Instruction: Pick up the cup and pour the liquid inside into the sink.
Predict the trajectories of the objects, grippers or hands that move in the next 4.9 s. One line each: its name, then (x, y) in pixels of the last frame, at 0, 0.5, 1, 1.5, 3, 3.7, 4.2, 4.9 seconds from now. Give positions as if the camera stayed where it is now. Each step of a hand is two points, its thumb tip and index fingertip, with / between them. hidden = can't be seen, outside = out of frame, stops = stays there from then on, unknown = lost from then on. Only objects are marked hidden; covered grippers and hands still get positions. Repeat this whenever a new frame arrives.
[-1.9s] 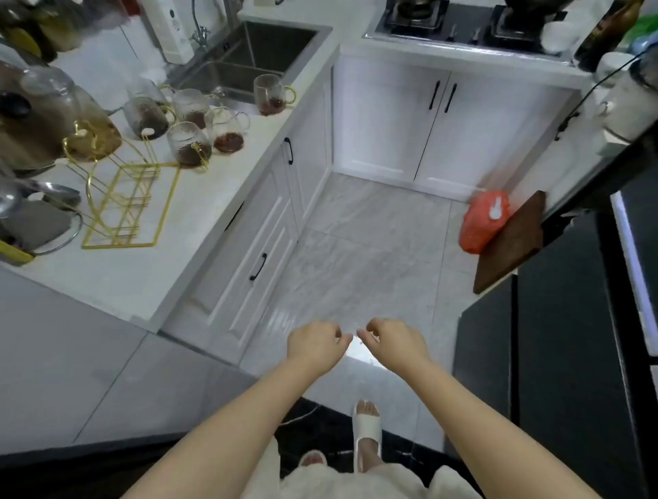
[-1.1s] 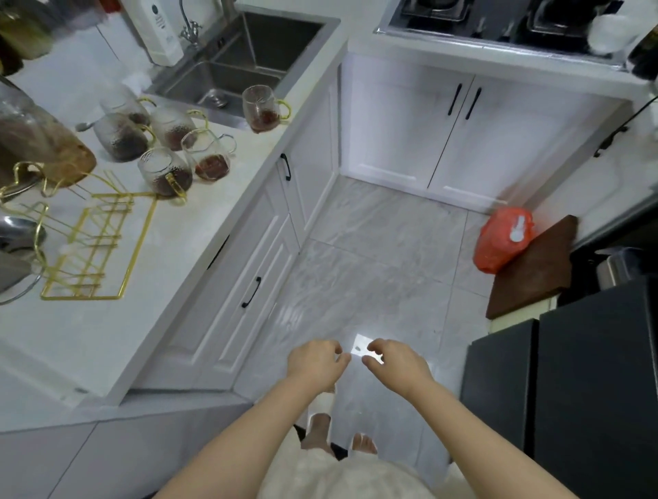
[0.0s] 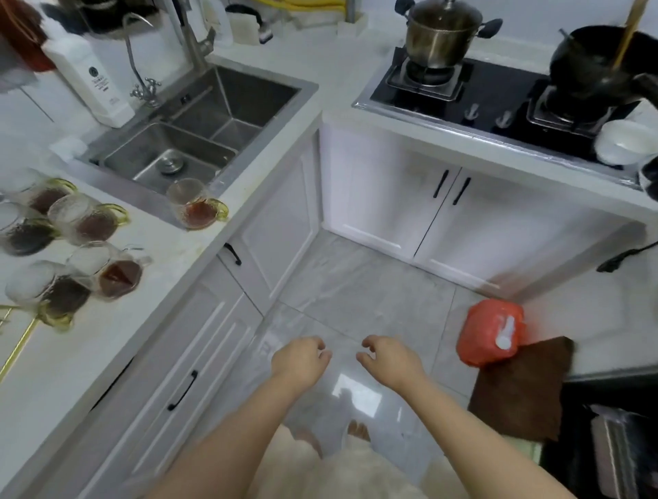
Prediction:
textured glass cup with yellow handle: (192, 204) (192, 204) (192, 204) (192, 204) (192, 204) (191, 202) (185, 180) (214, 93)
left hand: (328, 347)/(322, 347) (312, 273)/(310, 275) (303, 220)/(302, 226) (322, 174)/(320, 184) (209, 113)/(200, 118) (186, 182)/(155, 200) (177, 158)/(149, 166) (210, 81)/(187, 82)
right hand: (358, 350)/(363, 340) (343, 269)/(347, 265) (333, 209)/(337, 208) (345, 162)/(350, 168) (229, 122)/(220, 123) (207, 182)/(171, 181) (204, 175)/(165, 167) (214, 88)/(207, 82)

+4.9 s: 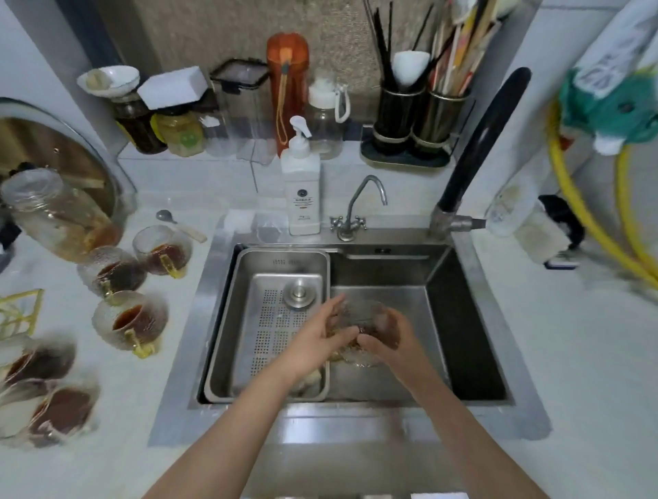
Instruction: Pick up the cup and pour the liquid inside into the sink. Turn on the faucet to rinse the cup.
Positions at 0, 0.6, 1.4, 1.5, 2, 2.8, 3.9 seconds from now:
textured glass cup with yellow handle: (362, 331) (405, 310) (421, 313) (422, 304) (428, 273) (424, 259) (413, 274)
metal faucet handle: (468, 223) (468, 223) (468, 223) (468, 223) (468, 223) (473, 221) (485, 216)
left hand: (358, 331)/(345, 294) (404, 309)/(397, 290) (419, 292)/(407, 285) (411, 282)/(395, 267) (413, 275)/(406, 276) (408, 264)/(402, 262) (392, 270)/(391, 266)
right hand: (355, 341)/(369, 314) (409, 311)/(421, 284) (433, 297)/(432, 289) (436, 303)/(437, 284) (443, 302)/(445, 256) (486, 229)/(476, 237) (414, 296)/(427, 247)

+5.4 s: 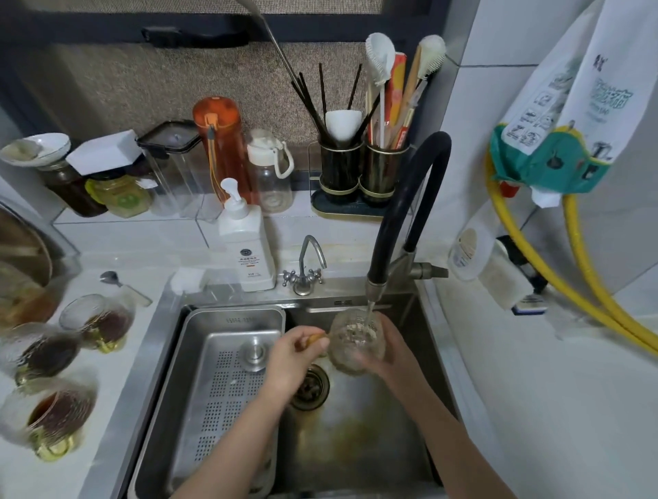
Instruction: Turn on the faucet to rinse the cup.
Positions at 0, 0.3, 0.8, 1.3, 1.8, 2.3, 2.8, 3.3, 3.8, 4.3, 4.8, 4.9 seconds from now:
textured glass cup with yellow handle: (356, 341) (363, 337) (356, 351) (367, 375) (361, 331) (364, 322) (378, 334) (361, 337) (345, 329) (350, 331) (365, 341) (371, 338)
left hand: (328, 340)/(327, 332) (334, 339)/(332, 332) (326, 335)/(328, 336) (335, 340)/(338, 350) (329, 329)/(330, 329) (334, 323)/(335, 317) (346, 336)/(350, 331) (332, 335)/(334, 328) (314, 328)/(314, 321) (319, 324)/(324, 315) (342, 324)/(341, 319) (363, 326)/(355, 311)
right hand: (350, 356)/(358, 320) (360, 347)/(366, 315) (356, 330)/(356, 333) (369, 347)/(373, 374) (355, 348)/(365, 312) (348, 343)/(373, 311) (367, 347)/(382, 320) (357, 347)/(365, 317) (345, 342)/(349, 312) (351, 324)/(353, 305) (361, 334)/(366, 315) (372, 327)/(376, 311)

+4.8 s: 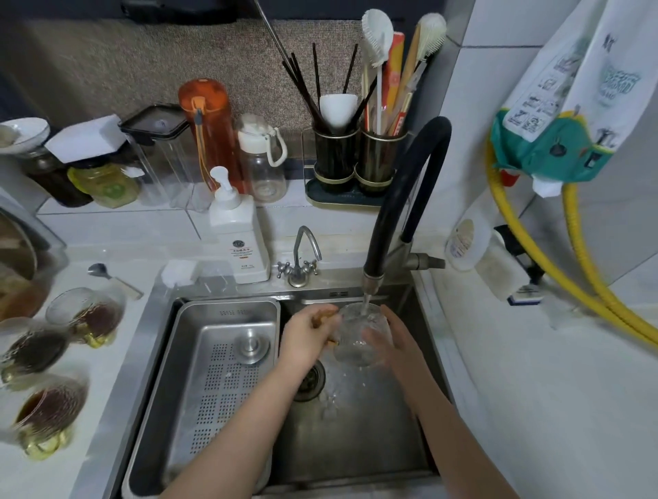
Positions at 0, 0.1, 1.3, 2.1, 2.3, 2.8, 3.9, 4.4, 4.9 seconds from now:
textured glass cup with yellow handle: (361, 333) (368, 331) (361, 325) (376, 320) (372, 322) (360, 339) (329, 403) (341, 399) (288, 408)
left hand: (338, 317)/(337, 312) (359, 319)/(351, 303) (333, 327)/(331, 320) (353, 328)/(350, 324) (347, 329)/(345, 325) (322, 345)/(324, 344) (327, 417)/(307, 369) (319, 397)/(311, 370) (276, 426)/(255, 381)
right hand: (357, 327)/(362, 307) (368, 320)/(372, 303) (357, 361)/(371, 308) (404, 281)/(424, 259) (406, 284)/(415, 268) (347, 377)/(362, 325) (301, 439)/(349, 366) (344, 418)/(363, 370) (295, 432)/(313, 392)

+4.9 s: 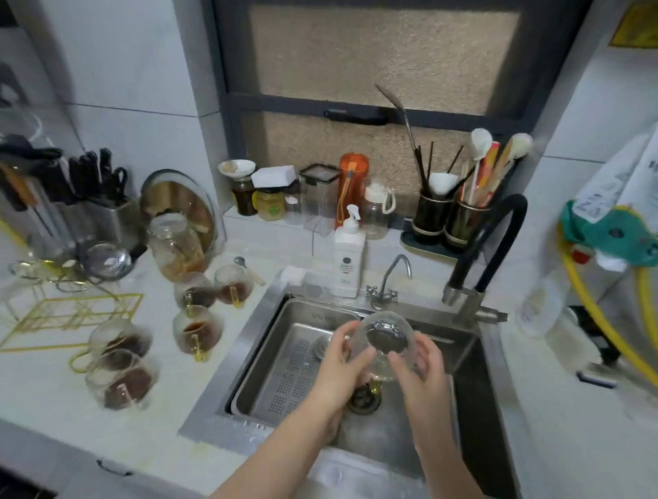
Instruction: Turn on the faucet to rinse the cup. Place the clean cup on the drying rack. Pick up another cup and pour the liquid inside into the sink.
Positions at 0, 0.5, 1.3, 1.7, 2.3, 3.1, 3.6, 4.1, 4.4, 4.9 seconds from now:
textured glass cup with yellow handle: (382, 346) (190, 328) outside outside outside outside outside outside outside hidden
faceted glass cup with clear handle: (120, 380) (120, 380) (120, 380) (120, 380) (120, 380) (120, 380) (120, 380) (123, 379) (146, 371) (291, 408)
left hand: (376, 349)/(365, 323) (160, 338)/(150, 311) outside outside outside outside (62, 348)/(79, 334) (74, 377)/(97, 355) (103, 380)/(113, 351) (256, 404)/(276, 370)
right hand: (388, 355)/(405, 332) (181, 337)/(194, 315) outside outside outside outside/(15, 316) (96, 336)/(112, 326) (69, 397)/(122, 359) (89, 389)/(143, 351) (257, 422)/(306, 389)

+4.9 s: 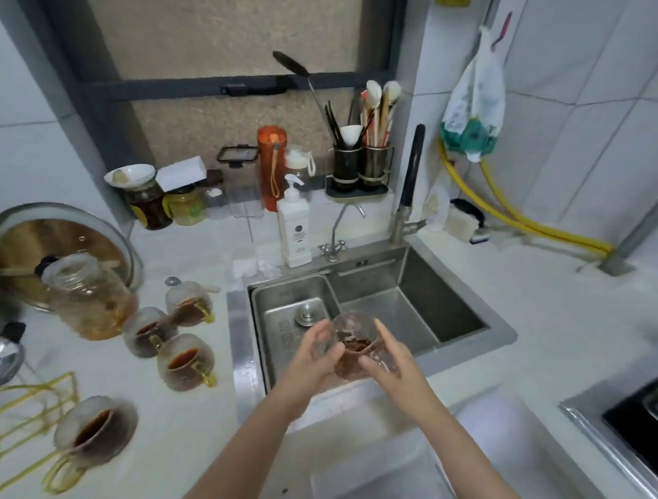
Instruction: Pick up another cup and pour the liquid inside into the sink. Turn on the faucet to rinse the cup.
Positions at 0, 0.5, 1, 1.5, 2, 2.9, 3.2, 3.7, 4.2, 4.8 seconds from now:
faceted glass cup with clear handle: (355, 345) (400, 304) (411, 283) (398, 283) (395, 284) (399, 279) (404, 262) (400, 254) (399, 253) (392, 258)
metal faucet handle: (415, 226) (415, 226) (415, 226) (415, 226) (415, 226) (415, 226) (415, 226) (415, 226) (417, 222) (425, 209)
left hand: (347, 347)/(338, 319) (395, 280)/(396, 268) (405, 275)/(399, 263) (386, 268)/(390, 268) (393, 267)/(385, 261) (388, 262)/(384, 260) (396, 254)/(397, 254) (396, 246)/(397, 249) (397, 243)/(394, 253) (390, 247)/(386, 255)
right hand: (358, 356)/(372, 316) (408, 317)/(420, 283) (399, 286)/(414, 259) (406, 280)/(404, 257) (408, 281)/(408, 255) (408, 271)/(405, 259) (413, 268)/(408, 243) (425, 220)/(427, 219) (425, 225)/(420, 227) (410, 253)/(404, 234)

